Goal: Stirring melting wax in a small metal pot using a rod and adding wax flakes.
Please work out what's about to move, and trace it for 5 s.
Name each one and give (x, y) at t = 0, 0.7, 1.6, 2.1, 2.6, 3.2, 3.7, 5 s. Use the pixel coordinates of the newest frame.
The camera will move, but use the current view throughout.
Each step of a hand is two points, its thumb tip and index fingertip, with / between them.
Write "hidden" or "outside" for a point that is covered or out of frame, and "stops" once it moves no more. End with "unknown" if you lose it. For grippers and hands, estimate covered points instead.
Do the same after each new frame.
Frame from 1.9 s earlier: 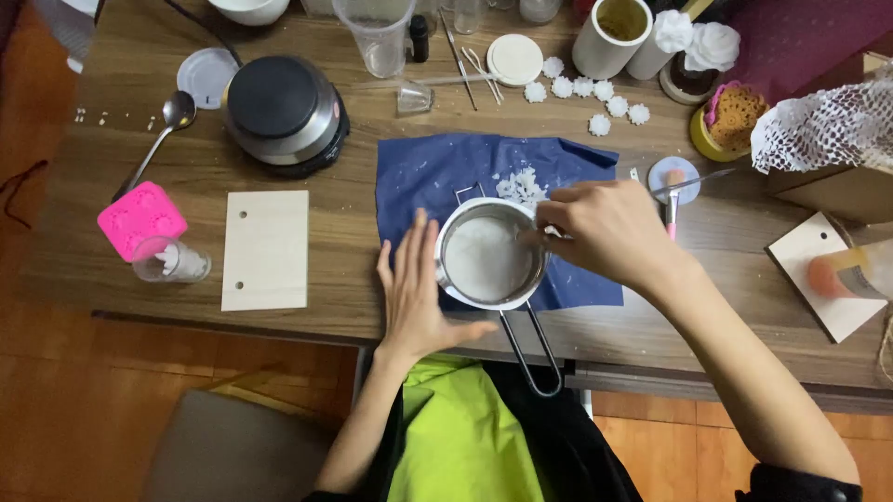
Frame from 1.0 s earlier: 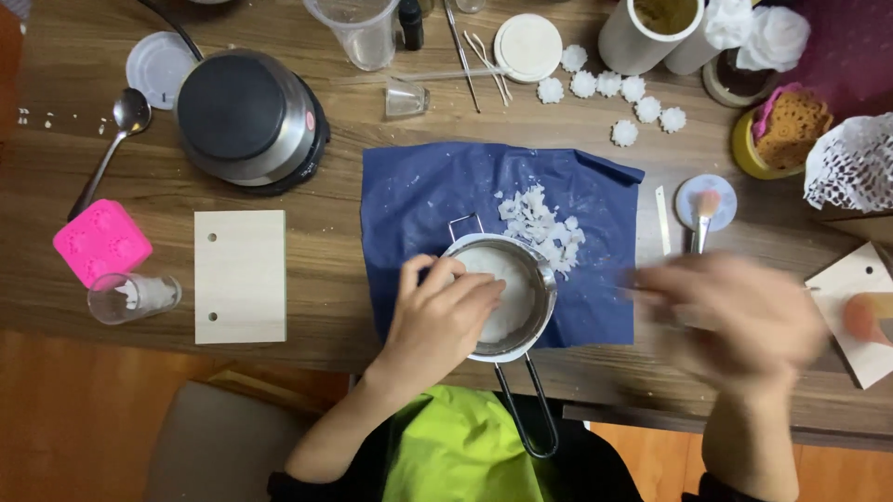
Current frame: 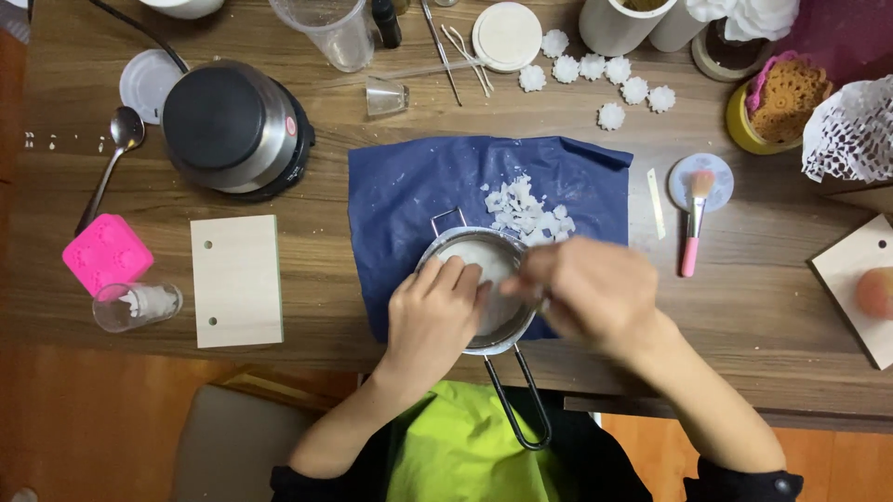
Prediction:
thin metal stirring rod: (537, 296) (512, 277) (547, 257) (536, 260) (545, 259) (556, 258) (560, 251) (543, 283)
left hand: (486, 279)/(474, 282) (499, 302)/(490, 256) (501, 308)/(494, 260) (493, 302)/(494, 260) (466, 286)/(458, 241) (454, 286)/(440, 223) (440, 297)/(445, 233) (371, 340)/(410, 333)
right hand: (524, 284)/(525, 279) (526, 291)/(523, 289) (559, 240)/(573, 251) (556, 230)/(567, 257) (539, 254)/(485, 234) (562, 264)/(557, 290) (556, 266)/(559, 289) (584, 296)/(585, 285)

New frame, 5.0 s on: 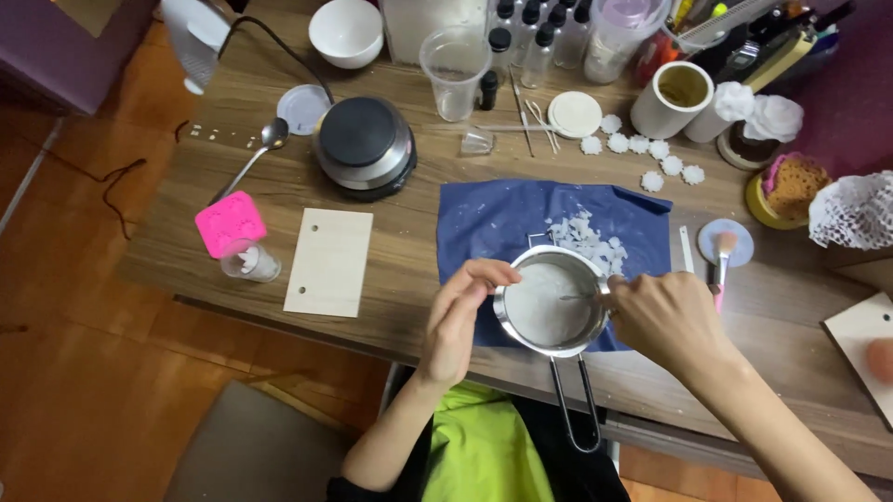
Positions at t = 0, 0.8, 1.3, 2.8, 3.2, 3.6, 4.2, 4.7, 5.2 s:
thin metal stirring rod: (597, 296) (599, 294) (579, 312) (569, 302) (566, 301) (585, 298) (564, 301) (540, 285) (539, 311)
left hand: (483, 283)/(510, 286) (538, 332)/(514, 264) (553, 364)/(498, 263) (539, 339)/(513, 273) (540, 341)/(513, 276) (541, 341)/(514, 278) (537, 346)/(513, 277) (535, 338)/(511, 282) (518, 333)/(536, 308)
right hand: (633, 308)/(633, 301) (615, 301)/(609, 303) (629, 319)/(606, 320) (589, 299)/(608, 315) (576, 301)/(603, 308) (599, 296)/(637, 313) (606, 292)/(600, 297) (545, 253)/(552, 271) (539, 304)/(532, 316)

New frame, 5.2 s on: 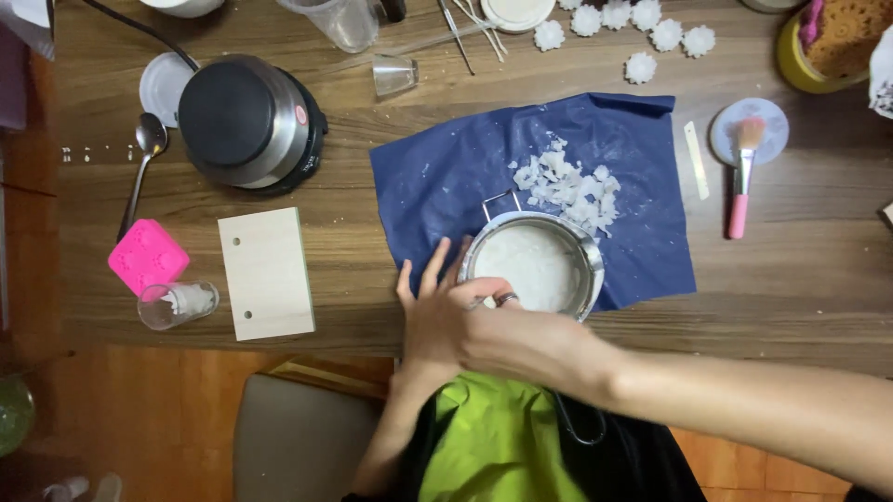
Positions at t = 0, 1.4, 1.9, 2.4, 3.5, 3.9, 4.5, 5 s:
thin metal stirring rod: (500, 298) hidden hidden hidden (495, 310) (501, 318) (490, 308) (507, 312)
left hand: (492, 306)/(507, 275) (515, 292)/(514, 303) (501, 291)/(504, 309) (497, 303)/(473, 326) (485, 281)/(481, 295) (499, 287)/(482, 313) (508, 286)/(485, 307) (497, 282)/(492, 301)
right hand: (497, 290)/(493, 304) (539, 293)/(555, 335) (495, 338)/(488, 318) (525, 342)/(529, 360) (495, 296)/(497, 331) (506, 301)/(498, 341) (500, 289)/(501, 319) (514, 294)/(509, 321)

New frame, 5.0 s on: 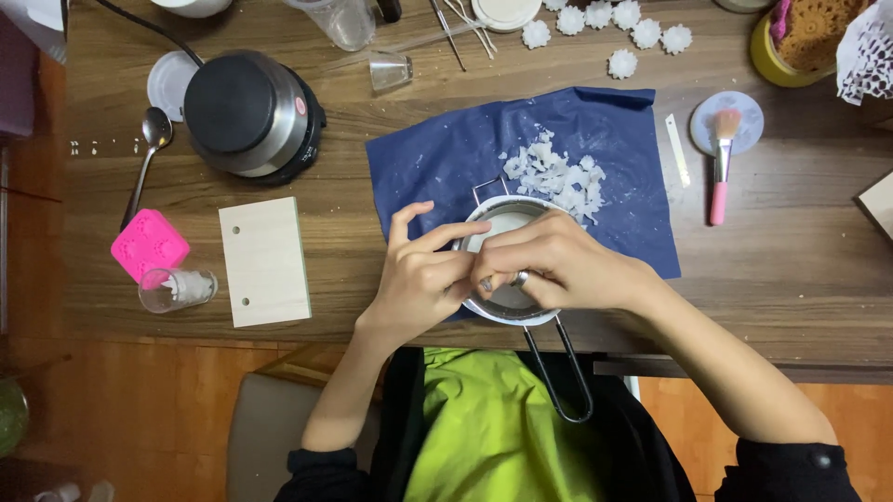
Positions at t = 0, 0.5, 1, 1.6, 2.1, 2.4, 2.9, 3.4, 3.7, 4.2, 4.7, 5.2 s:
left hand: (480, 264)/(476, 282) (501, 269)/(480, 280) (492, 254)/(477, 270) (498, 257)/(476, 271) (499, 257)/(485, 278) (482, 264)/(480, 281) (483, 269)/(479, 283) (485, 258)/(479, 282) (487, 257)/(468, 276) (470, 264)/(471, 278) (471, 261)/(467, 280) (472, 275)/(472, 291)
right hand: (492, 268)/(487, 294) (507, 267)/(500, 282) (513, 257)/(517, 278) (529, 268)/(529, 282) (538, 277)/(526, 280) (533, 276)/(521, 281) (507, 284)/(510, 283) (508, 266)/(500, 265) (524, 260)/(498, 270) (498, 275)/(503, 291) (483, 275)/(496, 291) (473, 300)/(481, 293)

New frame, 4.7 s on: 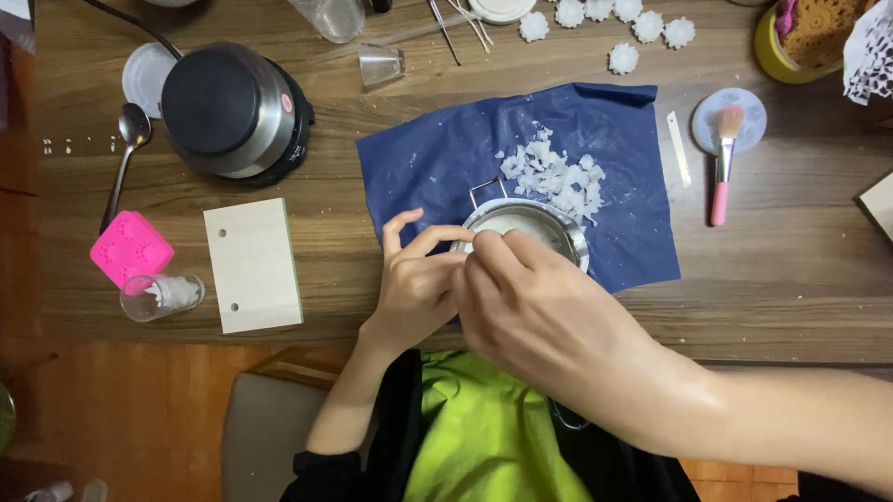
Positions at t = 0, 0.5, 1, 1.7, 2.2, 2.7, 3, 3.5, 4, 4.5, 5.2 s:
left hand: (472, 267)/(468, 284) (473, 280)/(473, 296) (484, 261)/(476, 283) (493, 273)/(481, 279) (481, 264)/(490, 265) (495, 267)/(470, 284) (478, 257)/(476, 273) (479, 270)/(477, 279) (486, 266)/(508, 258) (478, 256)/(476, 274) (469, 269)/(470, 288)
right hand: (487, 284)/(500, 300) (477, 310)/(484, 302) (532, 276)/(517, 299) (514, 291)/(515, 290) (493, 279)/(496, 300) (519, 273)/(510, 268) (494, 279)/(494, 287) (529, 284)/(520, 301) (481, 301)/(489, 288) (505, 277)/(516, 332) (488, 292)/(500, 328)

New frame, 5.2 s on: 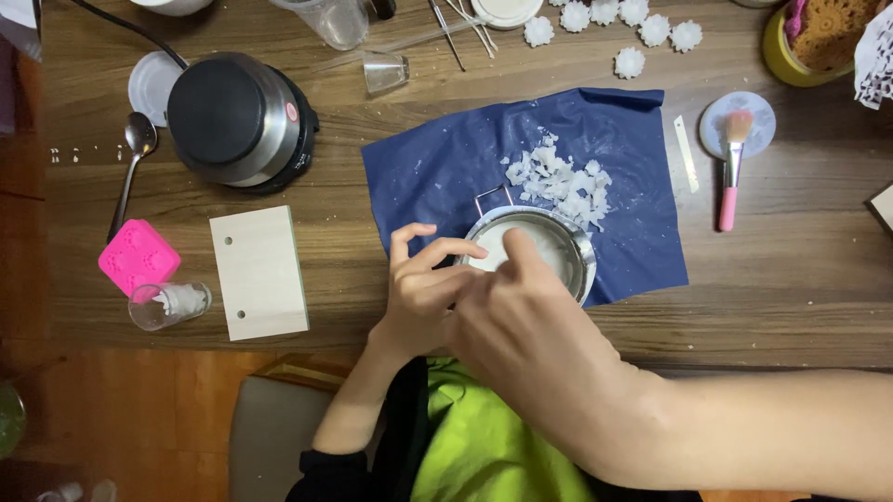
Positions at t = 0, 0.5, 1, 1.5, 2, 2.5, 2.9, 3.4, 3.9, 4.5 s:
left hand: (472, 279)/(473, 298) (479, 288)/(470, 314) (482, 280)/(497, 282) (469, 271)/(460, 300) (491, 275)/(491, 283) (463, 281)/(477, 293) (479, 288)/(488, 292) (481, 270)/(486, 289) (480, 277)/(480, 292) (478, 294)/(487, 268)
right hand: (491, 303)/(503, 339) (493, 294)/(505, 316) (508, 297)/(513, 348) (482, 298)/(496, 315) (500, 282)/(504, 320) (530, 276)/(520, 338) (505, 285)/(509, 324) (517, 281)/(517, 329) (492, 282)/(478, 284) (517, 296)/(520, 315)

